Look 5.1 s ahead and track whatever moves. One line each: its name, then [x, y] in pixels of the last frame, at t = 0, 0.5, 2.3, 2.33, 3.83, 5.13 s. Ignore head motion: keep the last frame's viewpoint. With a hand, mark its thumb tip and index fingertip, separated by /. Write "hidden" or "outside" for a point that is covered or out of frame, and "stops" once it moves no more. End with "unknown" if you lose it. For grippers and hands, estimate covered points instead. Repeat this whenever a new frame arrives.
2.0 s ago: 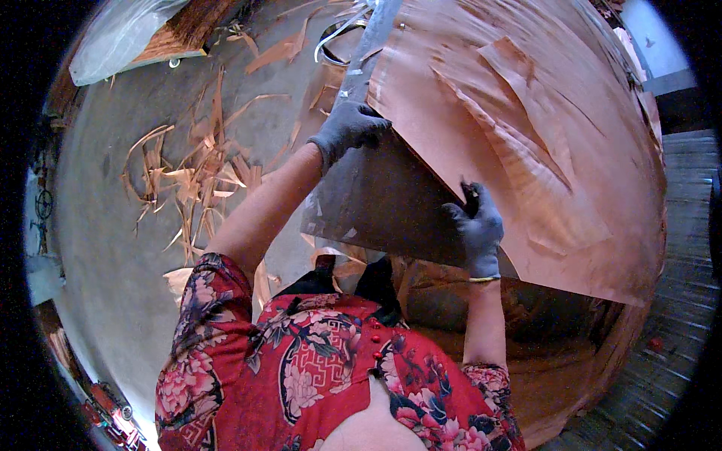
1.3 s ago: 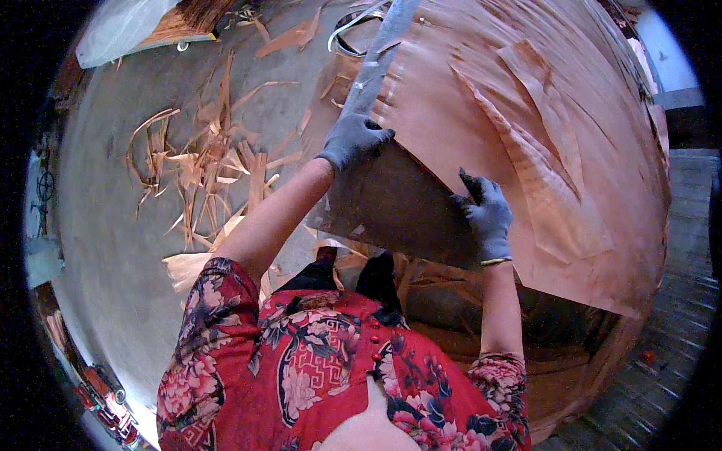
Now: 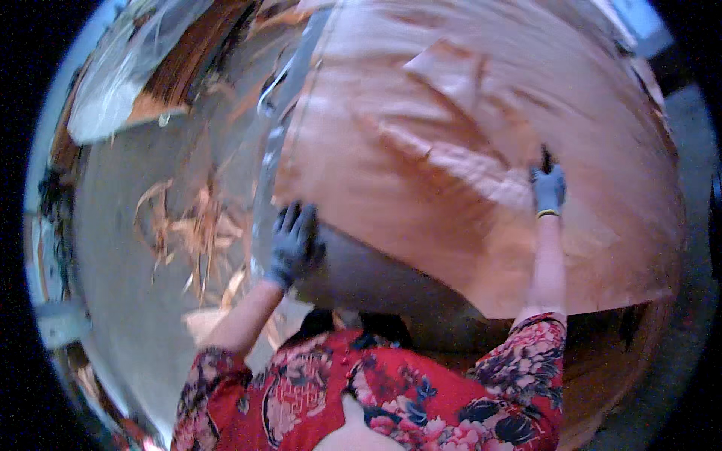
black utility knife: [546, 159] [538, 139] [494, 225] [496, 226] [500, 225] [454, 247]
curved wood veneer piece: [472, 101] [417, 121] [382, 214] [383, 214] [391, 217] [384, 219]
left hand: [321, 242]/[312, 208] [344, 209]/[338, 181] [323, 234]/[327, 234] [324, 234]/[327, 234] [309, 165]/[268, 150] [407, 227]/[424, 202]
right hand: [536, 161]/[548, 162] [515, 154]/[521, 151] [483, 229]/[494, 222] [483, 230]/[495, 221] [485, 233]/[508, 226] [446, 251]/[467, 226]

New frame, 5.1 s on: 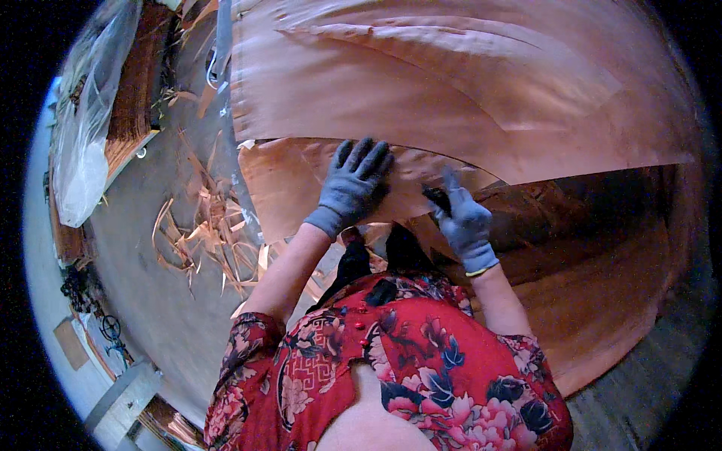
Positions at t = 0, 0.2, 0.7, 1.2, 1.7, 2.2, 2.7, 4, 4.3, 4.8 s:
black utility knife: [438, 198] [451, 207] [450, 211] [447, 223] [450, 222] [406, 194] [324, 170] [419, 186] [422, 168] [427, 138]
curved wood veneer piece: [355, 183] [358, 181] [332, 175] [360, 169] [336, 179] [314, 188] [313, 195] [328, 191] [330, 190] [331, 183]
left hand: [381, 186]/[391, 155] [383, 185]/[391, 155] [387, 184]/[396, 157] [286, 155]/[253, 139] [253, 138]/[219, 135] [254, 136]/[224, 131] [256, 134]/[233, 124] [259, 150]/[219, 151] [256, 154]/[222, 154] [260, 153]/[206, 159]
right hand: [431, 204]/[448, 171] [438, 206]/[457, 184] [443, 200]/[444, 210] [447, 196]/[446, 209] [450, 197]/[449, 208] [411, 176]/[415, 184] [341, 169]/[340, 172] [419, 189]/[432, 170] [423, 173]/[434, 166] [430, 148]/[442, 143]

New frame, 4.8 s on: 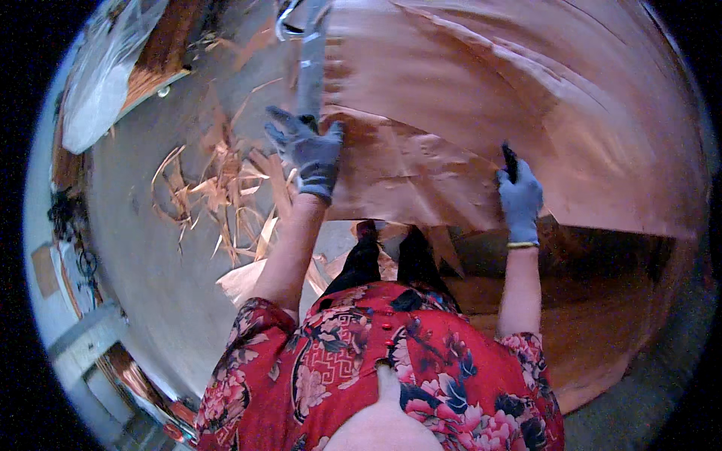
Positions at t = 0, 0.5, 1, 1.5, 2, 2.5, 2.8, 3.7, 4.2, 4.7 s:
black utility knife: [510, 161] [493, 148] [426, 107] [452, 142] [453, 142] [470, 151] [450, 127] stops
white tape strip: hidden hidden [295, 2] [295, 2] [295, 2] [295, 2] [295, 2] [272, 9] [271, 8] [264, 26]
left hand: [337, 120]/[274, 107] [408, 158]/[414, 129] [408, 157]/[412, 127] [231, 190]/[223, 167] [207, 150]/[208, 135] [239, 49]/[245, 41] outside [268, 13]/[276, 16] outside/[288, 9] [264, 12]/[284, 13]
right hand: [502, 169]/[512, 168] [480, 154]/[491, 137] [430, 129]/[441, 98] [428, 96]/[430, 79] [428, 116]/[430, 100] [431, 141]/[441, 123] [366, 72]/[385, 58] outside [263, 5]/[265, 10] [272, 34]/[297, 11]

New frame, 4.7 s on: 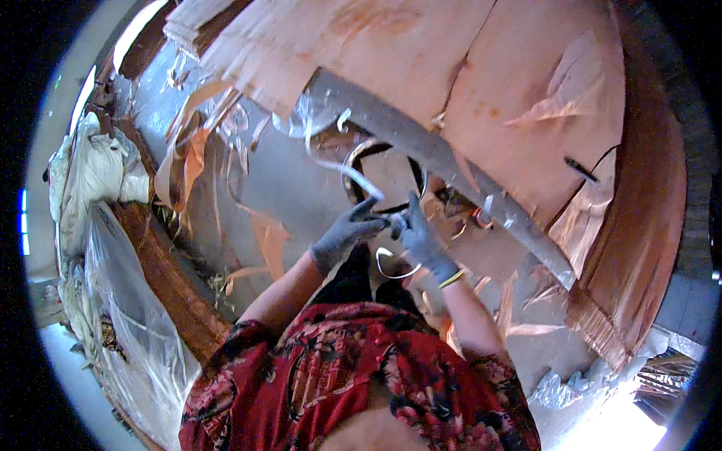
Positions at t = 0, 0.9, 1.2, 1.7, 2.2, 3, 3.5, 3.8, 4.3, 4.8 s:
white tape strip: [387, 231] [410, 197] [395, 197] [326, 160] [310, 222] [530, 314] [550, 295] [575, 265] [562, 264] [556, 263]
left hand: [377, 220]/[384, 205] [373, 183]/[372, 183] [386, 181]/[381, 181] [256, 149]/[259, 147] [314, 240]/[319, 241] [522, 294]/[518, 287] [562, 283]/[559, 273] [551, 237]/[545, 195] unknown
right hand: [399, 230]/[410, 193] [439, 224]/[444, 211] [386, 220]/[403, 187] [375, 209]/[393, 177] [346, 253]/[344, 222] [536, 332]/[554, 307] [556, 292]/[550, 287] [579, 241]/[573, 240] [550, 228]/[546, 234] [538, 221]/[540, 228]

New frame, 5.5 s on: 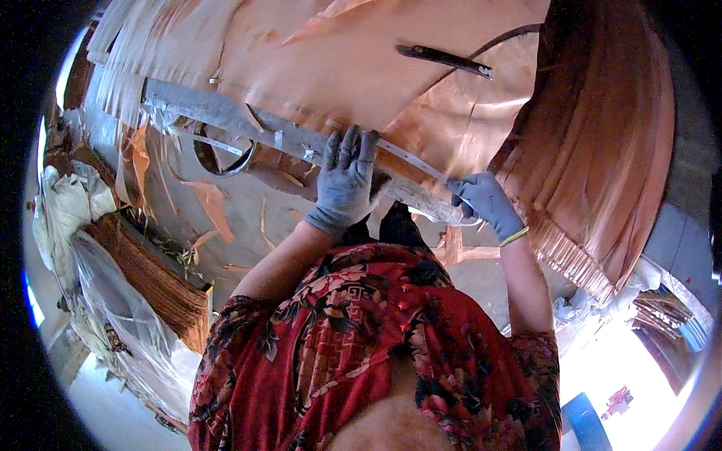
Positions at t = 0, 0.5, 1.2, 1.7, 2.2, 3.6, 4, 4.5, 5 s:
white tape strip: [412, 160] [416, 164] [450, 182] [488, 213] [552, 200] [527, 79] [527, 79] [531, 76] [530, 57]
left hand: [385, 179]/[373, 133] [376, 169]/[368, 122] [463, 163]/[476, 130] [466, 162]/[478, 132] [459, 155]/[471, 128] [494, 76]/[485, 51] [499, 64]/[496, 38] [503, 59]/[497, 35] [506, 58]/[501, 34]
right hand: [449, 181]/[456, 202] [464, 188]/[475, 196] [439, 213]/[442, 209] [491, 219]/[481, 212] [548, 198]/[542, 199] [522, 72]/[522, 80] [525, 74]/[525, 80] [527, 67]/[524, 73] [513, 31]/[524, 44]

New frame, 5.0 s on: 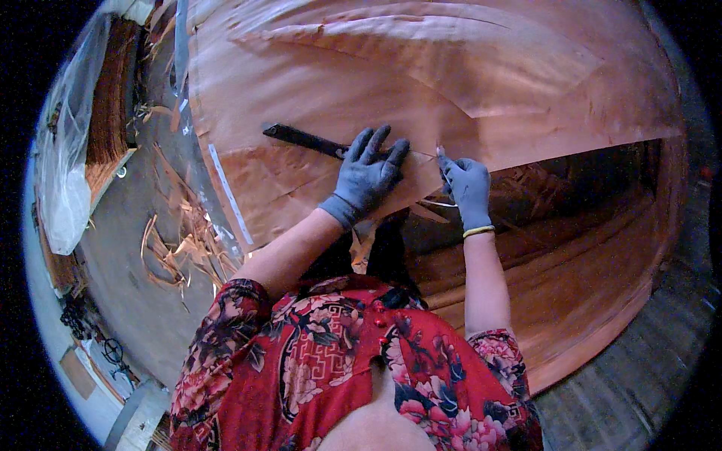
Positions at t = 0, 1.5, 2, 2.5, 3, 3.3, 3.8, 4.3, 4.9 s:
white tape strip: [438, 192] [380, 185] [385, 203] [388, 209] [326, 178] [343, 188] [362, 176] [391, 209] [433, 215]
left hand: [399, 174]/[411, 149] [299, 133]/[296, 104] [354, 173]/[371, 149] [320, 159]/[324, 132] [284, 189]/[279, 162] [296, 174]/[301, 146] [301, 171]/[306, 145] [280, 163]/[250, 129] [326, 164]/[296, 111]
right hand: [443, 156]/[447, 176] [373, 157]/[370, 168] [371, 158]/[371, 177] [371, 181]/[369, 187] [304, 146]/[311, 161] [310, 147]/[325, 157] [342, 153]/[363, 153] [405, 181]/[404, 183] [470, 193]/[462, 191]

